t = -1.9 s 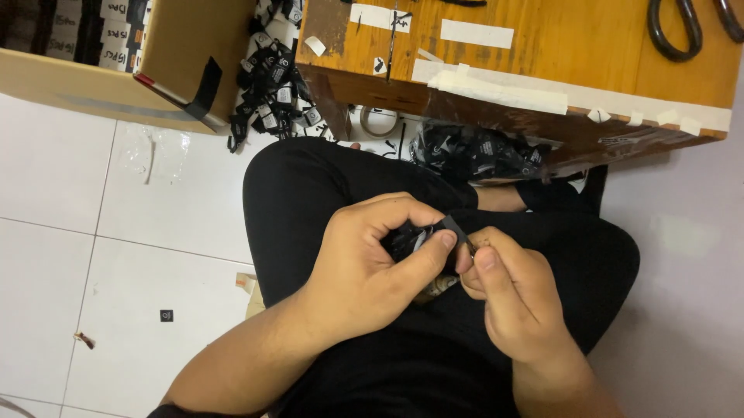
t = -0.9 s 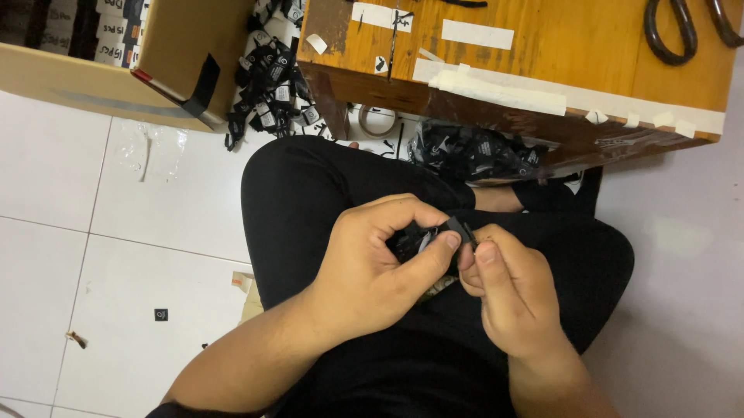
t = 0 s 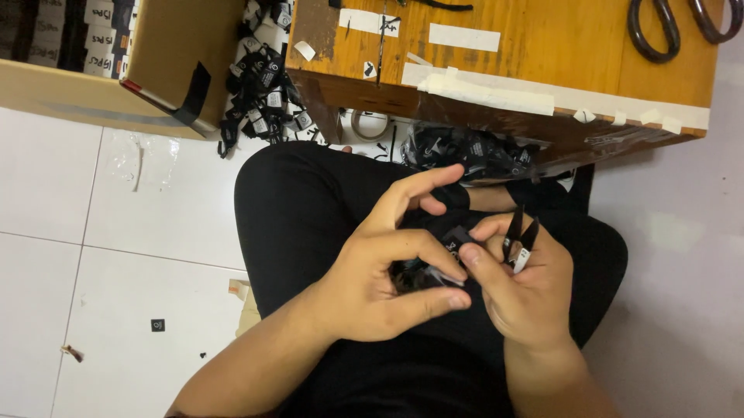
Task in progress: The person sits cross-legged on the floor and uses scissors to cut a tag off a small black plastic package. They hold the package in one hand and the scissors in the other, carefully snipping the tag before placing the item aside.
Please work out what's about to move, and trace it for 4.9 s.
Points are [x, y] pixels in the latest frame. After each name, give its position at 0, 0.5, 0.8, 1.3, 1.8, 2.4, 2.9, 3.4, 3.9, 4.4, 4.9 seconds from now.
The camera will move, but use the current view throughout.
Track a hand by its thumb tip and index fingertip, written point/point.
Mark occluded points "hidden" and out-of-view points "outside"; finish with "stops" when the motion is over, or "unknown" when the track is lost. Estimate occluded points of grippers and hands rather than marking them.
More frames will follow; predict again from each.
bunch of black fabric labels: [439, 258] [431, 241] [429, 238] [430, 233] [430, 229] [427, 236] [427, 231] [435, 237] [433, 244] stops
small black thread snips: [520, 244] [516, 239] [515, 237] [510, 233] [515, 241] [496, 245] [504, 240] [512, 237] [511, 232] [520, 230] [512, 233]
left hand: [467, 301]/[461, 278] [446, 247]/[444, 222] [446, 239]/[445, 221] [446, 230]/[448, 215] [447, 222]/[444, 213] [442, 226]/[440, 223] [438, 228]/[429, 207] [447, 245]/[453, 215] [456, 242]/[455, 241] [455, 246]/[451, 255] [454, 242]/[449, 248]
right hand: [466, 245]/[477, 240] [466, 236]/[474, 241] [465, 240]/[474, 241] [482, 238]/[471, 245] [468, 240]/[471, 224] [446, 247]/[456, 230] [453, 241]/[465, 232] [466, 235]/[470, 236] [473, 238]/[468, 232] [477, 234]/[474, 240] [467, 242]/[470, 243]

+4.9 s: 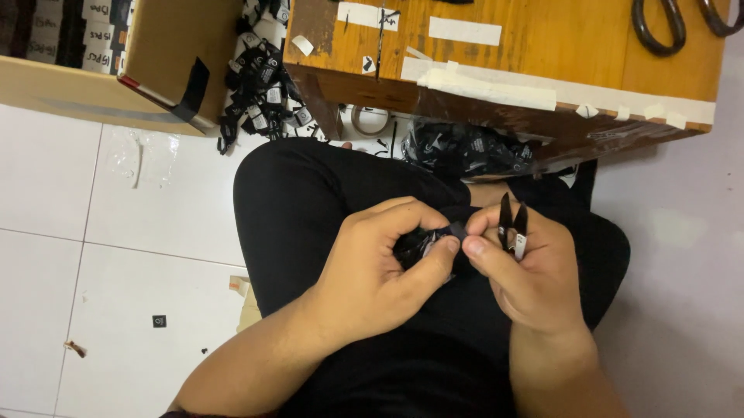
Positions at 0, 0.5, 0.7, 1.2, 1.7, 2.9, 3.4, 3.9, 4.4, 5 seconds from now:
bunch of black fabric labels: [430, 242] [421, 235] [414, 226] [415, 230] [412, 228] [413, 229] [415, 232] [412, 232] [412, 236] [412, 238]
small black thread snips: [513, 230] [512, 226] [484, 258] [467, 252] [463, 249] [466, 247] [465, 246] [462, 243] stops
left hand: [454, 239]/[449, 245] [446, 231]/[441, 234] [434, 221]/[434, 227] [440, 227]/[443, 226] [441, 223]/[441, 226] [443, 225]/[444, 225] [447, 226]/[447, 229] [444, 223]/[445, 227] [442, 228]/[441, 228] [442, 231]/[440, 230]
right hand: [466, 239]/[470, 239] [516, 233]/[472, 230] [507, 247]/[454, 265] [484, 254]/[445, 276] [477, 250]/[445, 273] [480, 248]/[447, 272] [480, 246]/[447, 270] [474, 247]/[446, 270] stops

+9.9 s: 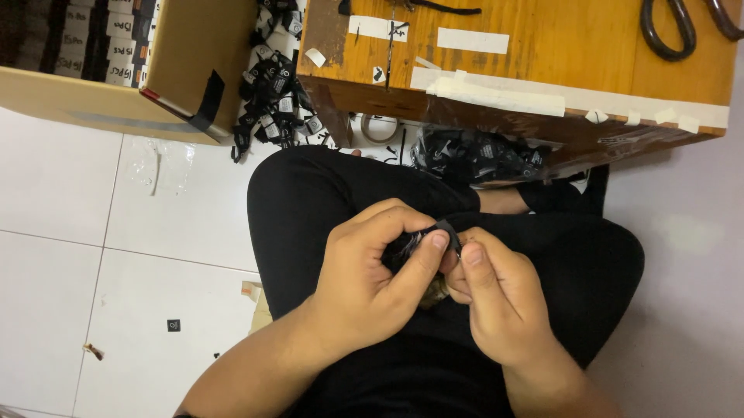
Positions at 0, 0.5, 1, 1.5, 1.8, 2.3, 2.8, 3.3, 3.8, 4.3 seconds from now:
bunch of black fabric labels: [417, 243] [416, 242] [413, 241] [413, 243] [414, 242] [417, 246] [419, 242] [434, 236] [445, 235] [441, 236]
small black thread snips: [458, 250] [457, 251] [457, 249] [456, 247] [458, 252] [456, 250] [493, 224] [503, 233] [509, 235] [513, 235]
left hand: [442, 235]/[444, 245] [441, 233]/[443, 239] [440, 233]/[442, 243] [439, 231]/[440, 238] [438, 231]/[439, 238] [443, 236]/[444, 239] [443, 235]/[451, 228] [443, 263]/[467, 278] [454, 248]/[427, 265] [452, 245]/[450, 213]
right hand: [470, 250]/[445, 280] [470, 249]/[448, 282] [469, 249]/[447, 282] [468, 248]/[446, 280] [469, 246]/[443, 278] [469, 247]/[448, 279] [476, 229]/[459, 228] [491, 252]/[448, 242] [470, 246]/[458, 240] [472, 243]/[461, 234]

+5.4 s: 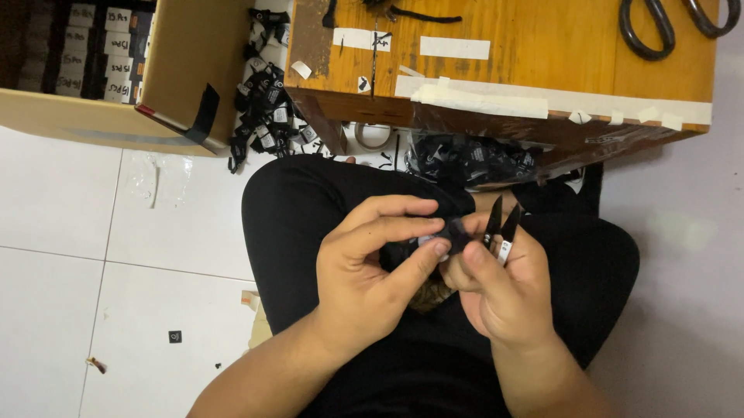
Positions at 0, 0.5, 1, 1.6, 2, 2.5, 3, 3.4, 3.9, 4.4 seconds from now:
bunch of black fabric labels: [432, 240] [439, 236] [421, 239] [428, 241] [426, 250] [423, 258] [422, 264] [423, 265] [416, 259] [407, 248]
small black thread snips: [500, 235] [500, 231] [508, 241] [501, 228] [500, 231] [498, 231] [496, 237] [499, 235] [504, 235] [470, 265]
left hand: [444, 242]/[439, 226] [441, 232]/[439, 226] [437, 234]/[430, 228] [445, 246]/[437, 252] [446, 250]/[441, 265] [447, 257]/[449, 273] [449, 263]/[453, 270] [445, 262]/[446, 272] [441, 256]/[441, 259] [436, 249]/[439, 249]
right hand: [472, 248]/[457, 233] [457, 241]/[454, 228] [452, 238]/[458, 233] [456, 237]/[458, 226] [472, 247]/[457, 239] [461, 248]/[460, 252] [457, 257]/[460, 255] [471, 253]/[458, 245] [521, 229]/[468, 243] [481, 275]/[451, 282]

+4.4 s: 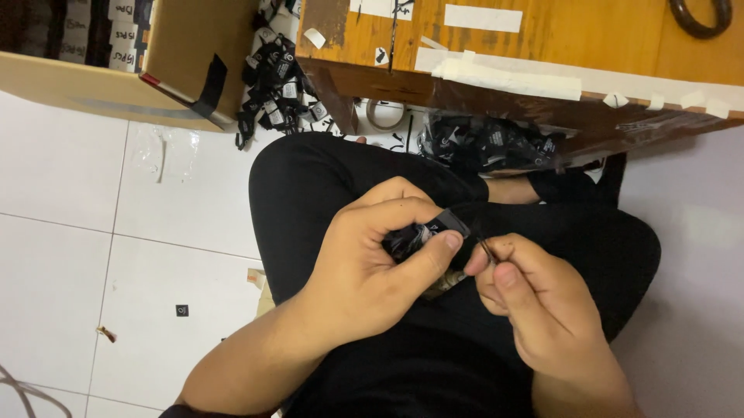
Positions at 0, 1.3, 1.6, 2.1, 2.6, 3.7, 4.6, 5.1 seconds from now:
bunch of black fabric labels: [424, 235] [428, 238] [427, 236] [424, 236] [426, 236] [433, 244] stops
left hand: [456, 237]/[458, 237] [463, 239]/[470, 243] [461, 239]/[468, 243] [459, 234]/[467, 245] [460, 234]/[467, 245] [469, 243]/[477, 246] [468, 245]/[475, 252] [468, 251]/[473, 254]

